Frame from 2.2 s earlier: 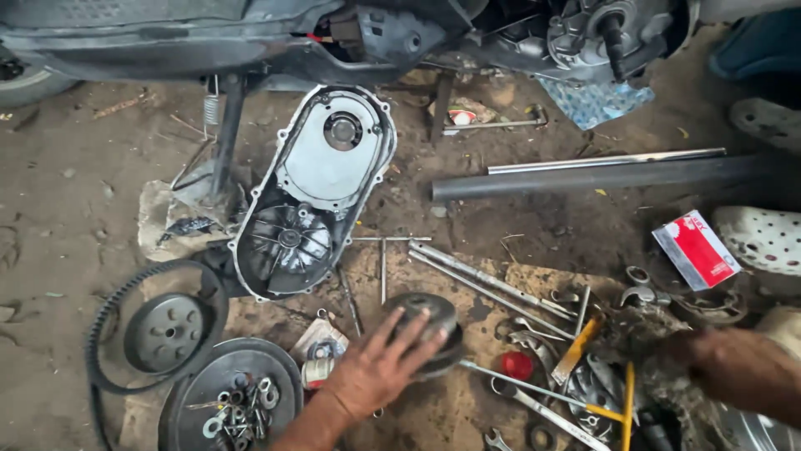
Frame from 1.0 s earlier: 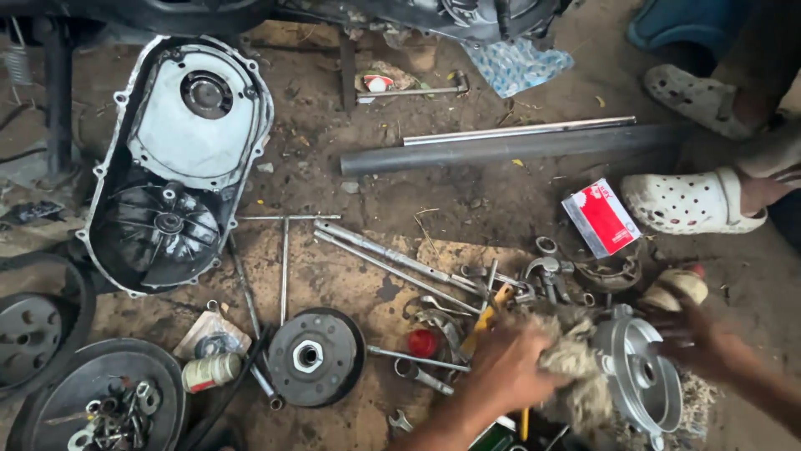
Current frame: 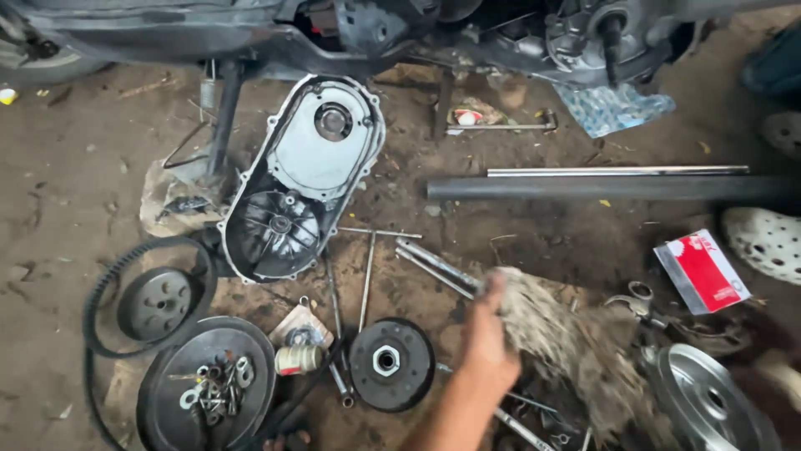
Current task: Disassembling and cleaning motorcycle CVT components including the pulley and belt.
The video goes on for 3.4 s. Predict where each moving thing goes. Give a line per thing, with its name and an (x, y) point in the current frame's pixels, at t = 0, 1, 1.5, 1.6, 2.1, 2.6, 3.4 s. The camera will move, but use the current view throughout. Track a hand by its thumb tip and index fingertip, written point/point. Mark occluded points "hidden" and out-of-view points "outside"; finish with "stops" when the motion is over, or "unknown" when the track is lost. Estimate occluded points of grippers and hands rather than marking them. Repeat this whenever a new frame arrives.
dirty cotton waste rag: (569, 351) (531, 357) (565, 360) (563, 359) (575, 346) (561, 362) (537, 318)
left hand: (504, 279)/(521, 281) (484, 284)/(479, 297) (444, 289)/(460, 302) (442, 289)/(458, 302) outside/(677, 312) (555, 390)/(550, 390) (511, 306)/(515, 296)
right hand: (745, 388)/(737, 330) (560, 404)/(542, 364) (673, 117)/(660, 114) (672, 121)/(659, 116) (661, 97)/(638, 90) (667, 76)/(637, 71) (582, 355)/(574, 295)

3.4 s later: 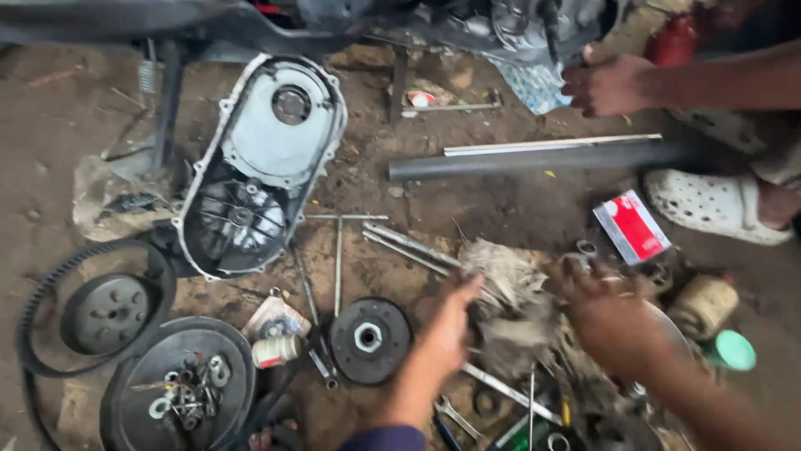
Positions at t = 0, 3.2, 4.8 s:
black toothed drive belt: (96, 308) hidden (516, 241)
dirty cotton waste rag: (519, 307) (597, 383) (622, 373)
right hand: (564, 337)/(551, 282) (639, 182)/(629, 204) (576, 412)/(571, 400)

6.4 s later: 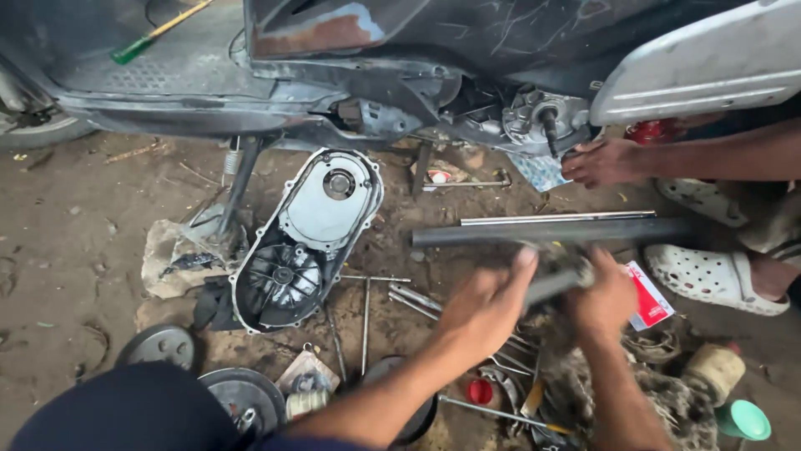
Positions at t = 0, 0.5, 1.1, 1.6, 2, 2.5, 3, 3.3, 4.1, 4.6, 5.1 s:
black toothed drive belt: (551, 287) (570, 292) (514, 299) (500, 297) (500, 285) (505, 266) (500, 266) (478, 281) (474, 266) (480, 252) (438, 239)
dirty cotton waste rag: (607, 376) (615, 369) (623, 375) (616, 367) (611, 357) (600, 350) (597, 366) (605, 337) (586, 336) (558, 382) (544, 362)
left hand: (538, 252)/(533, 299) (528, 256)/(517, 321) (501, 244)/(507, 307) (480, 225)/(490, 293) (476, 226)/(489, 294) (479, 216)/(499, 283) (449, 198)/(471, 261) (429, 197)/(426, 206) (459, 206)/(453, 216) (476, 193)/(476, 202) (403, 172)/(394, 196)
right hand: (576, 275)/(594, 253) (590, 271)/(609, 254) (559, 273)/(564, 256) (541, 269)/(544, 259) (548, 263)/(556, 252) (556, 254)/(557, 235) (577, 258)/(591, 231) (593, 274)/(597, 242) (607, 307)/(609, 267) (528, 307)/(532, 301) (508, 299)/(533, 269)

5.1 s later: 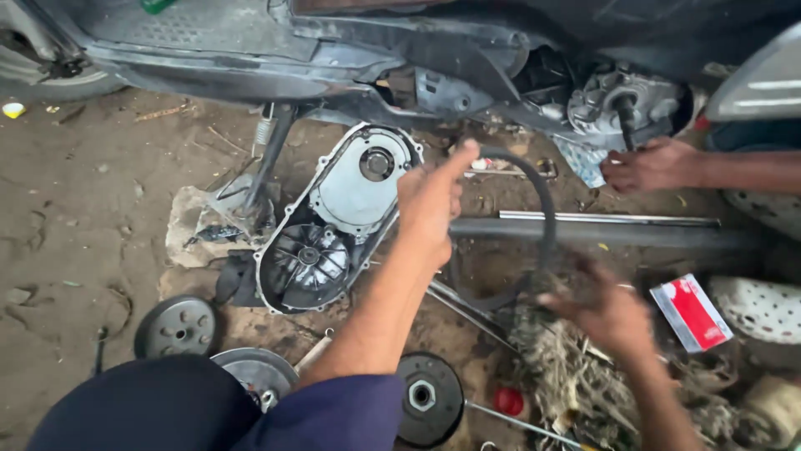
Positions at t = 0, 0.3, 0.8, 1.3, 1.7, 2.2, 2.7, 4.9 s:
black toothed drive belt: (498, 229) (481, 226) (490, 236) (502, 240) (504, 261) (477, 203) (480, 243) (504, 262)
dirty cotton waste rag: (588, 370) (603, 395) (645, 373) (614, 388) (607, 380) (684, 371) (665, 335) (665, 335)
left hand: (468, 152)/(453, 178) (450, 137)/(439, 163) (428, 135)/(407, 161) (440, 163)/(430, 191) (500, 209)/(480, 221) (418, 121)/(404, 160) (426, 188)/(431, 215) (443, 163)/(444, 195)
right hand: (552, 299)/(582, 270) (526, 313)/(535, 290) (724, 352)/(721, 320) (548, 312)/(550, 311) (546, 291)/(541, 268) (741, 344)/(751, 343) (482, 334)/(546, 241) (668, 200)/(648, 181)

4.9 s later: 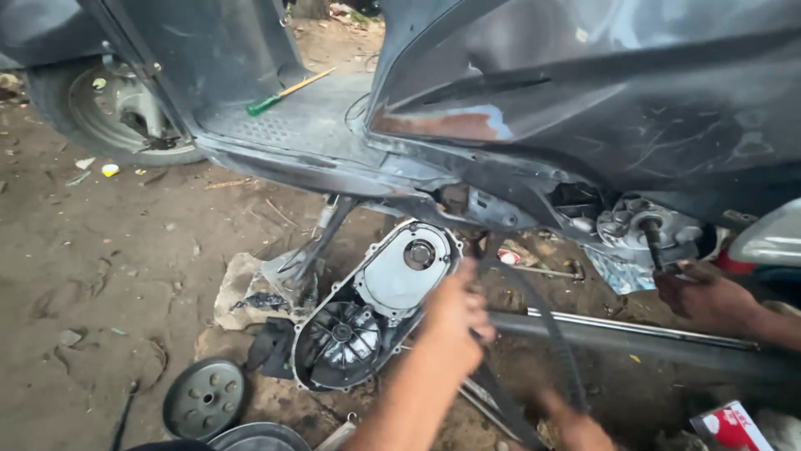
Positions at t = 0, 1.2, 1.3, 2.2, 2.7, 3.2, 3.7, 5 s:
black toothed drive belt: (526, 351) (483, 362) (486, 361) (548, 372) (557, 350) (535, 324) (530, 351) (576, 362)
left hand: (475, 256)/(475, 285) (471, 293)/(462, 302) (473, 289)/(466, 300) (424, 312)/(394, 296) (450, 351)/(429, 336) outside (536, 324)/(506, 266) (459, 429)/(447, 362)
right hand: (687, 302)/(666, 281) (536, 440)/(560, 427) (526, 441)/(547, 432) (586, 363)/(572, 380) (572, 370)/(564, 382) (696, 258)/(670, 258) (564, 429)/(598, 384) (558, 374)/(562, 378)

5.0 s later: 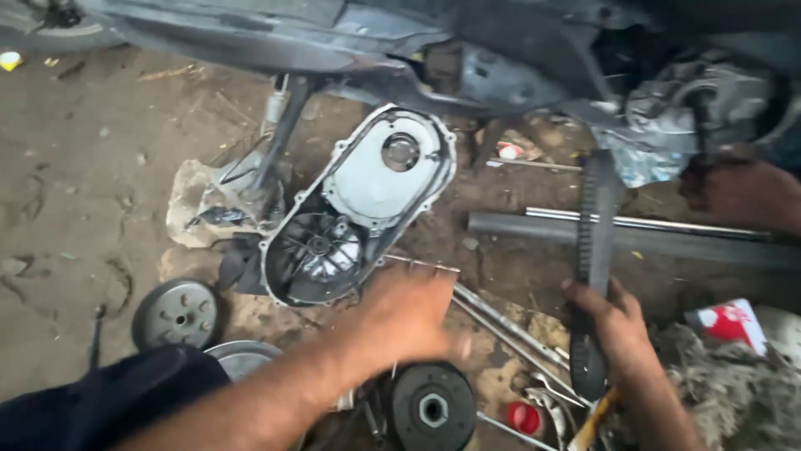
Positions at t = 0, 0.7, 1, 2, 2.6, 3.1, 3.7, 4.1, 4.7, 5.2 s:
round clutch pulley assembly: (432, 406) (458, 396) (442, 351) (458, 385) (468, 365) (532, 359) (580, 433) (572, 440) (714, 354) (755, 262)
black toothed drive belt: (593, 273) (573, 365) (521, 362) (475, 367) (461, 311) (507, 291) (511, 345) (497, 335) (590, 280) (666, 208)
left hand: (464, 350)/(449, 279) (463, 401)/(443, 340) (428, 332)/(433, 335) (472, 353)/(447, 335) (473, 336)/(466, 330) (480, 341)/(509, 329) (464, 348)/(507, 343) (538, 366)/(549, 372) (563, 252)/(550, 269) (675, 181)/(639, 216)
right hand: (572, 286)/(574, 290) (579, 373)/(556, 334) (522, 375)/(520, 336) (500, 337)/(498, 300) (476, 413)/(538, 298) (517, 387)/(588, 319) outside/(611, 368) outside/(593, 336) (644, 378)/(721, 300) (771, 292)/(723, 276)

